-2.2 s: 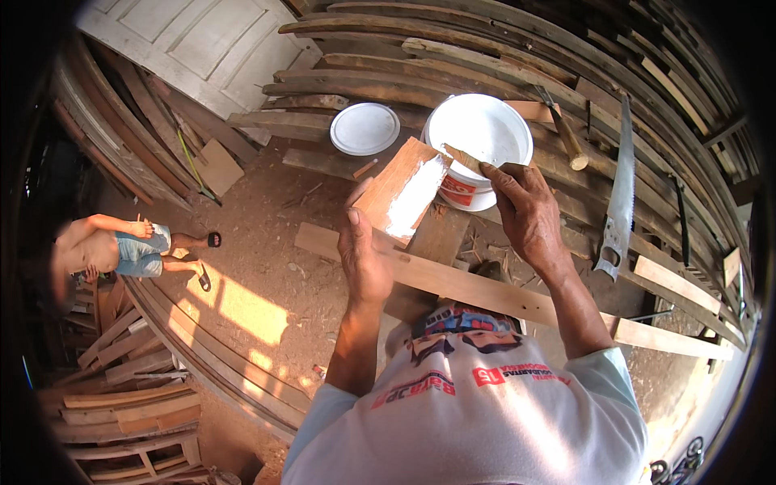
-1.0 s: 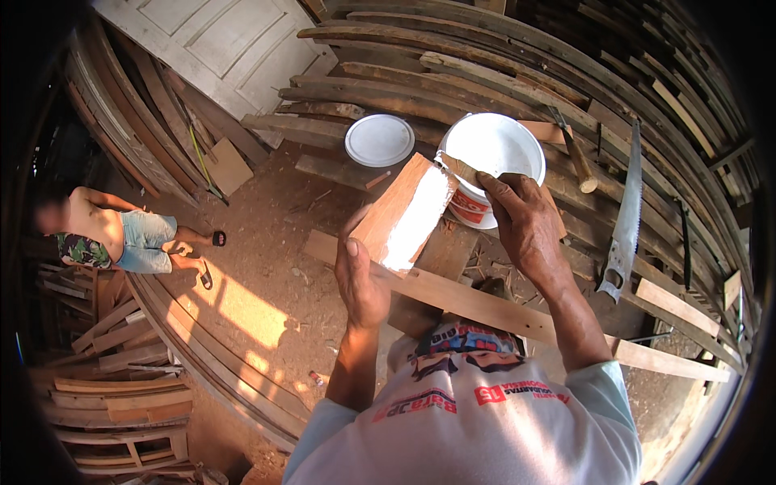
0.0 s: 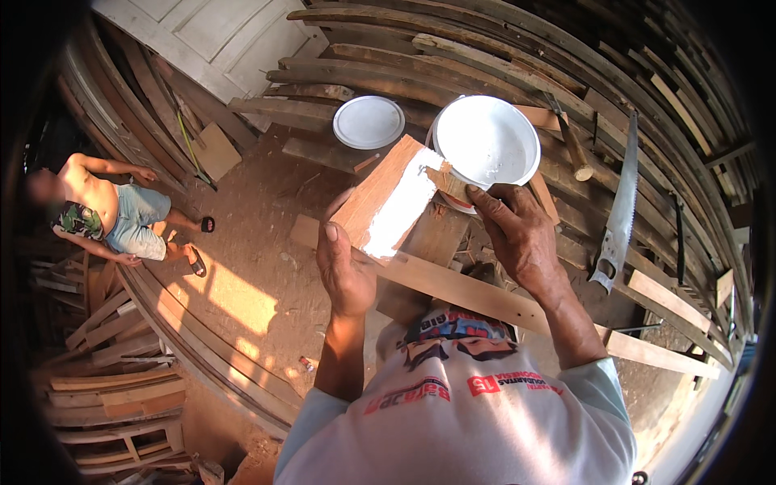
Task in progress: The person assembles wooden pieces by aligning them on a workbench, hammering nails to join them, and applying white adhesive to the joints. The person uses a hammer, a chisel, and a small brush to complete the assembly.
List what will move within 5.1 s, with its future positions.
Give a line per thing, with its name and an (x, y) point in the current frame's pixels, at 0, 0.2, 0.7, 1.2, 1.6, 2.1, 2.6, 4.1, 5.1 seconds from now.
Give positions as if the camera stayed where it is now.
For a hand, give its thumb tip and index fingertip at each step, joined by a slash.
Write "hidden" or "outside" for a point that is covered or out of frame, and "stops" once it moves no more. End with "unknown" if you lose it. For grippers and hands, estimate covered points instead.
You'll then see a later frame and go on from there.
wooden block coated with white glue: (388, 199) (392, 202) (393, 197) (392, 192) (394, 194) (390, 181) (384, 175) (378, 200) (383, 195)
flat wooden glue spreader: (451, 183) (464, 178) (481, 171) (454, 167) (419, 199) (407, 208) (406, 232) (451, 174) (412, 225)
left hand: (326, 227)/(351, 191) (325, 226)/(352, 192) (321, 222)/(350, 189) (329, 222)/(354, 185) (341, 220)/(357, 183) (342, 212)/(358, 173) (341, 207)/(347, 168) (324, 227)/(340, 191) (349, 226)/(351, 186)
right hand: (487, 208)/(475, 184) (494, 208)/(485, 182) (502, 208)/(494, 181) (485, 202)/(480, 176) (456, 236)/(447, 209) (449, 249)/(437, 220) (448, 253)/(434, 227) (479, 201)/(473, 181) (449, 260)/(433, 235)

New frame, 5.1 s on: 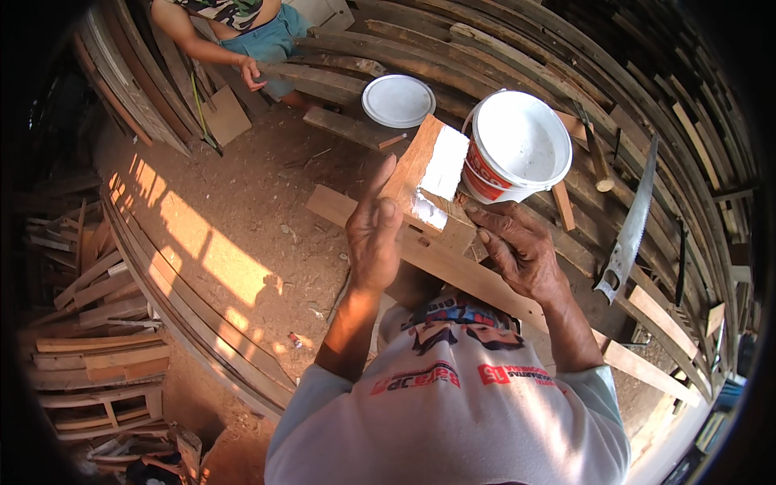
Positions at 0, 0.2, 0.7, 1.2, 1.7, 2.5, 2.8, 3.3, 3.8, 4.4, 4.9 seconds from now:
wooden block coated with white glue: (424, 172) (421, 174) (417, 185) (415, 188) (397, 183) (418, 193) (426, 211) (430, 207) (433, 202) (439, 197) (441, 158)
flat wooden glue spreader: (446, 207) (437, 228) (444, 196) (453, 170) (528, 122) (546, 151) (554, 169) (546, 173) (518, 193) (524, 189) (547, 202)
left hand: (387, 199)/(389, 159) (381, 200)/(388, 162) (370, 215)/(380, 177) (370, 220)/(378, 181) (342, 213)/(355, 178) (381, 217)/(399, 189) (380, 211)/(410, 197) (391, 196)/(419, 194) (398, 186)/(421, 189) (401, 180)/(423, 180) (424, 182)/(437, 158)
right hand: (478, 248)/(466, 221) (477, 249)/(464, 225) (485, 212)/(476, 192) (484, 204)/(479, 185) (546, 156)/(540, 146) (570, 171)/(567, 158) (576, 188)/(574, 177) (553, 196)/(551, 189) (528, 212)/(525, 203) (532, 204)/(523, 196) (552, 222)/(541, 210)

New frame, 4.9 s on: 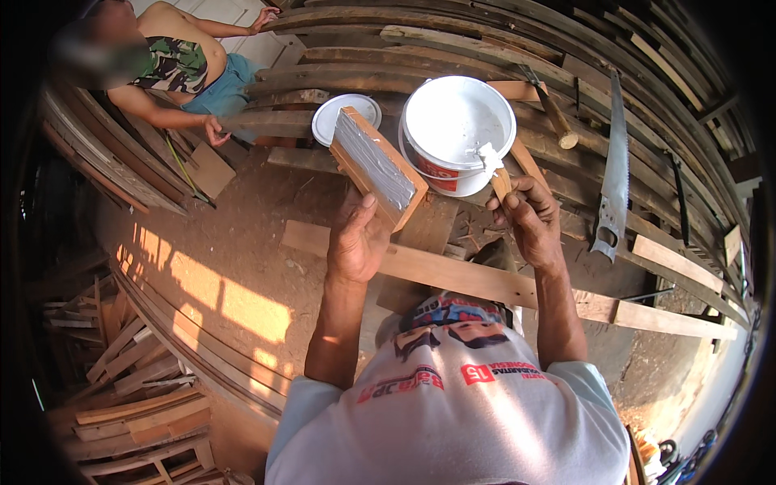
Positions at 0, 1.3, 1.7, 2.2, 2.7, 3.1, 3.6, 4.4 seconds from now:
wooden block coated with white glue: (377, 167) (386, 194) (407, 193) (469, 222) (502, 263) (481, 264) (440, 287) (405, 278)
flat wooden glue spreader: (498, 177) (447, 197) (483, 157) (516, 268) (523, 237) (515, 313) (474, 236) (474, 134)
left hand: (365, 195)/(375, 168) (361, 209)/(375, 192) (387, 210)/(394, 192) (439, 227)/(460, 203) (479, 265)/(494, 247) (456, 266)/(479, 254) (414, 282)/(438, 281) (382, 284)/(399, 269)
right hand: (509, 197)/(496, 187) (475, 221)/(469, 199) (496, 197)/(494, 173) (553, 270)/(542, 252) (560, 249)/(551, 234) (556, 311)/(542, 299) (508, 252)/(502, 236) (496, 132)/(498, 124)

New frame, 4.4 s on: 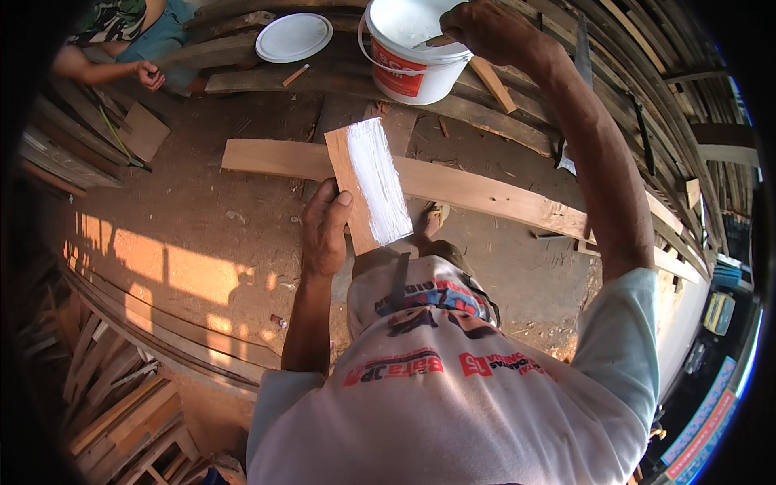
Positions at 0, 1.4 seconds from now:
wooden block coated with white glue: (369, 186) (384, 166)
flat wooden glue spreader: (438, 41) (579, 238)
left hand: (343, 193)/(359, 178) (359, 176)/(369, 153)
right hand: (463, 40)/(464, 33) (580, 258)/(575, 251)

